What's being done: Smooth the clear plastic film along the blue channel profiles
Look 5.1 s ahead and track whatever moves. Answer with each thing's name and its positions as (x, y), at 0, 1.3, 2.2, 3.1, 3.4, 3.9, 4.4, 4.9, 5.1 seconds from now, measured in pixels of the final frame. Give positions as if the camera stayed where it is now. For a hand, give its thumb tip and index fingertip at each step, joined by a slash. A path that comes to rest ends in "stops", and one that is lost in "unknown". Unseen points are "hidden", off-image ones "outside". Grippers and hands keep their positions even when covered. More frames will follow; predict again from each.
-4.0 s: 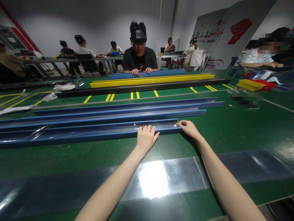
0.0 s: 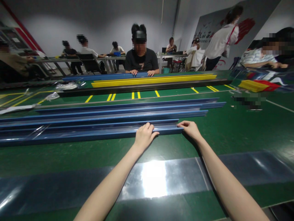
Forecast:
long blue channel profile with clear film: (92, 133) (89, 133) (89, 134) (87, 134) (85, 135) (84, 136) (83, 134) stops
right hand: (178, 125)/(177, 127) (178, 125)/(177, 127) (178, 125)/(177, 126) (179, 125)/(178, 126) (183, 119)/(180, 121) (168, 126)/(171, 129) (163, 129)/(168, 127) stops

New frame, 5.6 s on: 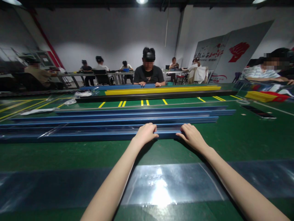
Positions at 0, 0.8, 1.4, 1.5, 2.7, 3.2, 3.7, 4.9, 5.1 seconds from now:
left hand: (158, 136)/(155, 133) (159, 136)/(156, 134) (159, 136)/(157, 135) (159, 136)/(156, 135) (151, 136)/(147, 134) stops
right hand: (176, 134)/(181, 134) (177, 134)/(181, 135) (176, 135)/(182, 134) (176, 134)/(182, 135) (176, 133)/(181, 134) (161, 134)/(165, 135) (156, 135)/(159, 134) stops

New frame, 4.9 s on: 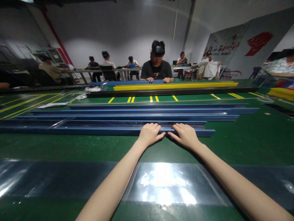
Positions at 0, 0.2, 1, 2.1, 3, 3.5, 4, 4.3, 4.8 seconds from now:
right hand: (169, 133)/(173, 131) (169, 133)/(173, 131) (169, 133)/(173, 131) (169, 133)/(173, 131) (169, 133)/(173, 131) (169, 133)/(173, 131) (169, 133)/(173, 131) (170, 133)/(174, 131) (183, 132)/(187, 131)

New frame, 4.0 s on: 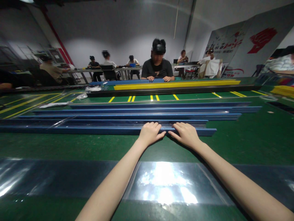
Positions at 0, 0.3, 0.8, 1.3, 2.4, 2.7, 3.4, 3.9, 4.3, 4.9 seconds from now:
long blue channel profile with clear film: (109, 128) (109, 127) (108, 128) (108, 128) (112, 128) (118, 127) (120, 128) (122, 127) stops
right hand: (169, 132)/(174, 130) (171, 132)/(174, 130) (183, 131)/(188, 130) (184, 131)/(189, 130) (189, 129)/(192, 131) (199, 130)/(201, 130) (180, 130)/(185, 131) (188, 130)/(192, 132) (183, 131)/(185, 131) (180, 134)/(177, 126)

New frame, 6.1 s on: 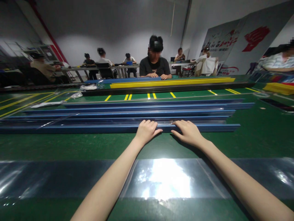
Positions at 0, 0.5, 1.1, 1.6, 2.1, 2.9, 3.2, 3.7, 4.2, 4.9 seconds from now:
long blue channel profile with clear film: (120, 126) (120, 127) (120, 126) (120, 127) (120, 126) (119, 126) (122, 127) (130, 126) stops
right hand: (172, 131)/(172, 126) (173, 129)/(173, 126) (173, 128)/(174, 127) (173, 128)/(174, 128) (174, 129)/(178, 127) (175, 127)/(176, 128) (180, 127)/(181, 128) (194, 127)/(196, 128) (189, 126)/(190, 125) (176, 127)/(178, 127)

